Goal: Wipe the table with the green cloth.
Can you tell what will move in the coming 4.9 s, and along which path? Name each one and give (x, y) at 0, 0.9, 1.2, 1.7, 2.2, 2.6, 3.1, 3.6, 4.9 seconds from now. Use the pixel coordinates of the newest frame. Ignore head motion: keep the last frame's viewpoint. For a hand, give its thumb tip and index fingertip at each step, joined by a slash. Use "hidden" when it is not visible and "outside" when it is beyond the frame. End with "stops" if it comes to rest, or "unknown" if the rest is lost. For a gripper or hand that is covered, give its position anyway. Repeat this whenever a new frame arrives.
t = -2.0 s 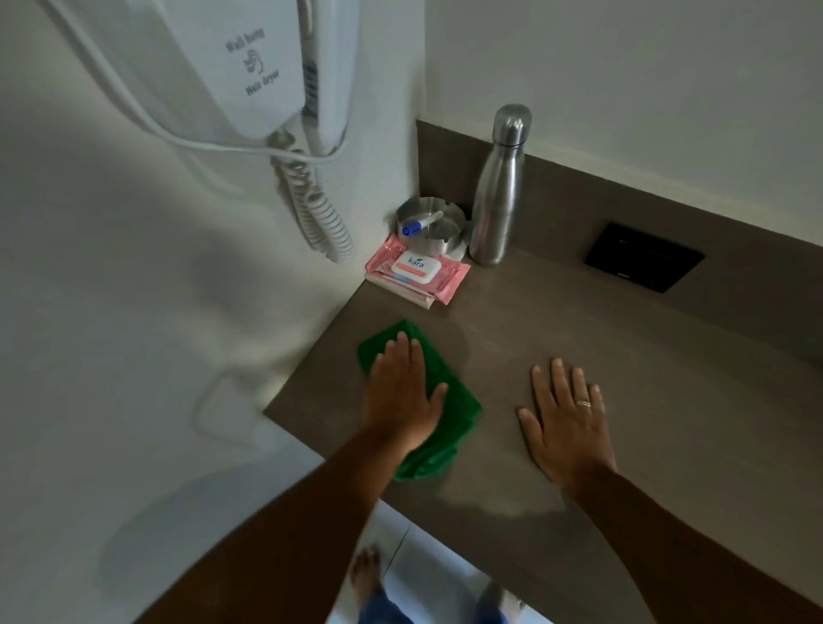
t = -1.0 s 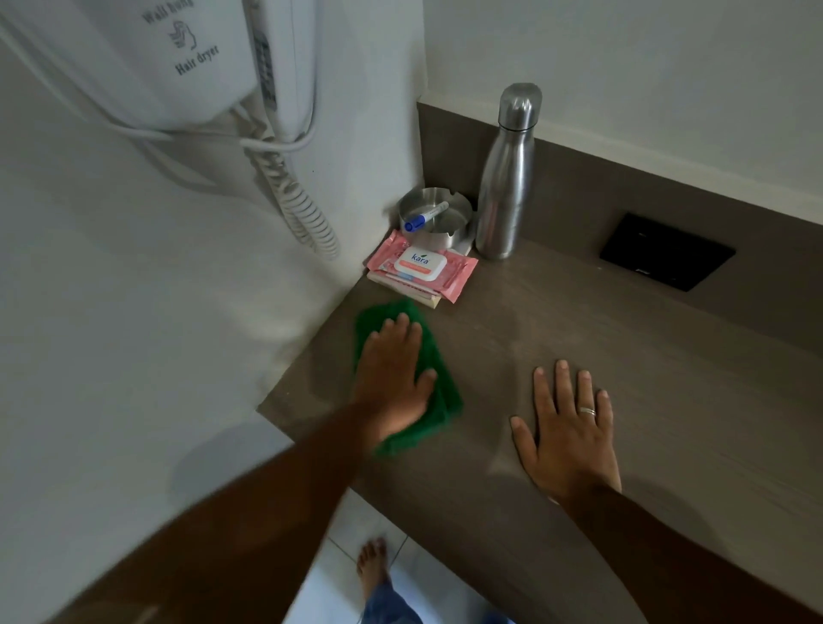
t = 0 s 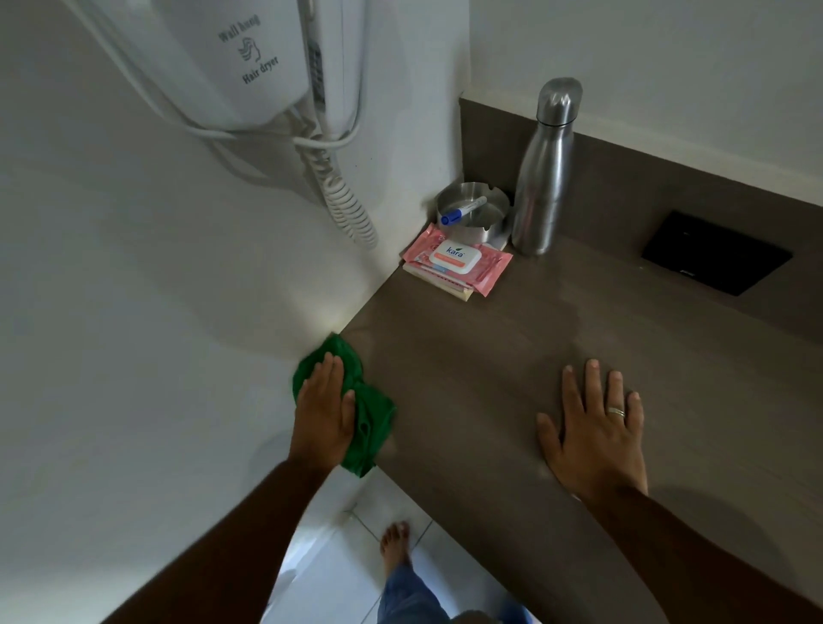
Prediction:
green cloth: (345, 405) (391, 400) (417, 438) (578, 443) (639, 465) (569, 328) (819, 593) (495, 473) outside
left hand: (347, 387)/(332, 359) (402, 397)/(403, 348) (428, 473)/(447, 407) (611, 483)/(633, 417) (443, 351)/(444, 309) (445, 350)/(452, 310) (444, 350)/(451, 311) (472, 369)/(476, 339) outside
right hand: (544, 412)/(576, 373) (543, 411)/(576, 372) (541, 409)/(573, 370) (756, 552)/(783, 511) (612, 413)/(668, 399) (536, 300)/(559, 271) (770, 514)/(822, 496) (466, 462)/(504, 423) outside

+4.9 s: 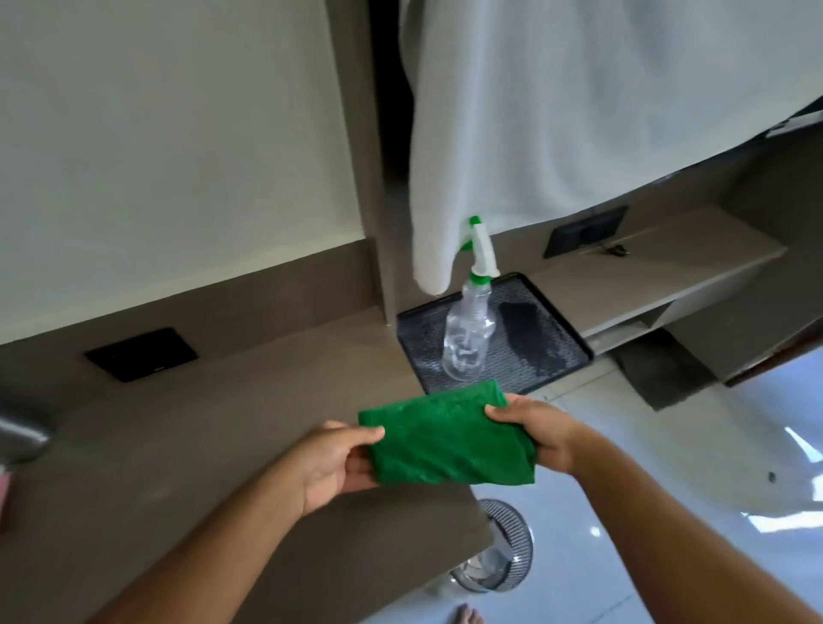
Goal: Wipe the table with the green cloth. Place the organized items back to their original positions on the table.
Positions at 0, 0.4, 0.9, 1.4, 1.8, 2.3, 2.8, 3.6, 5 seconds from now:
green cloth: (447, 437) (547, 343) (520, 330) stops
stainless steel water bottle: (18, 435) (18, 435) (18, 435) (18, 435) (18, 435) outside (191, 342) (362, 284) hidden
round metal ashtray: outside outside outside outside outside outside (38, 457) (307, 333) (224, 357)
white marker with blue cap: outside outside outside outside outside outside outside (293, 328) (215, 347)
pink wet wipes pack: (4, 495) (4, 495) (4, 495) (4, 495) (4, 495) (4, 495) (4, 495) (4, 495) outside
left hand: (395, 435)/(402, 435) (518, 367)/(522, 366) (517, 377)/(508, 375) (107, 488)/(104, 480) outside outside (74, 495)/(75, 495) (321, 387)/(322, 381) outside
right hand: (490, 411)/(475, 406) (550, 315)/(553, 306) (545, 324)/(526, 310) (264, 433)/(258, 411) outside outside (107, 312)/(105, 277) (332, 239)/(334, 235) (11, 473)/(14, 468)

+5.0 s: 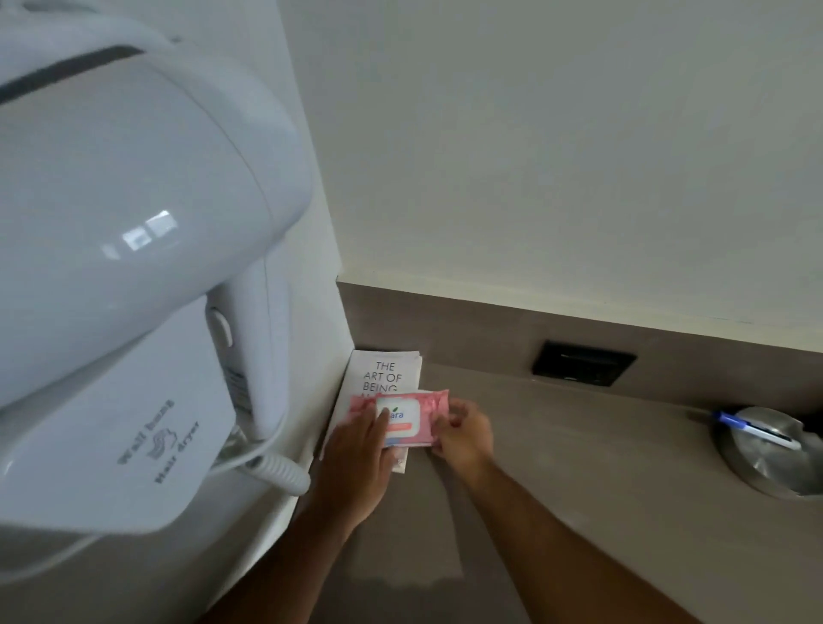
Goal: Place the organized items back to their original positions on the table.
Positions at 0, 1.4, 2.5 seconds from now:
round metal ashtray: (774, 453) (794, 448) hidden
white marker with blue cap: (757, 431) (805, 426) (364, 399)
pink wet wipes pack: (399, 418) (584, 408) (584, 408)
left hand: (402, 454)/(392, 420) (733, 417)/(722, 401) (372, 428)/(355, 428)
right hand: (444, 415)/(446, 410) (785, 469)/(776, 430) (400, 374)/(380, 347)

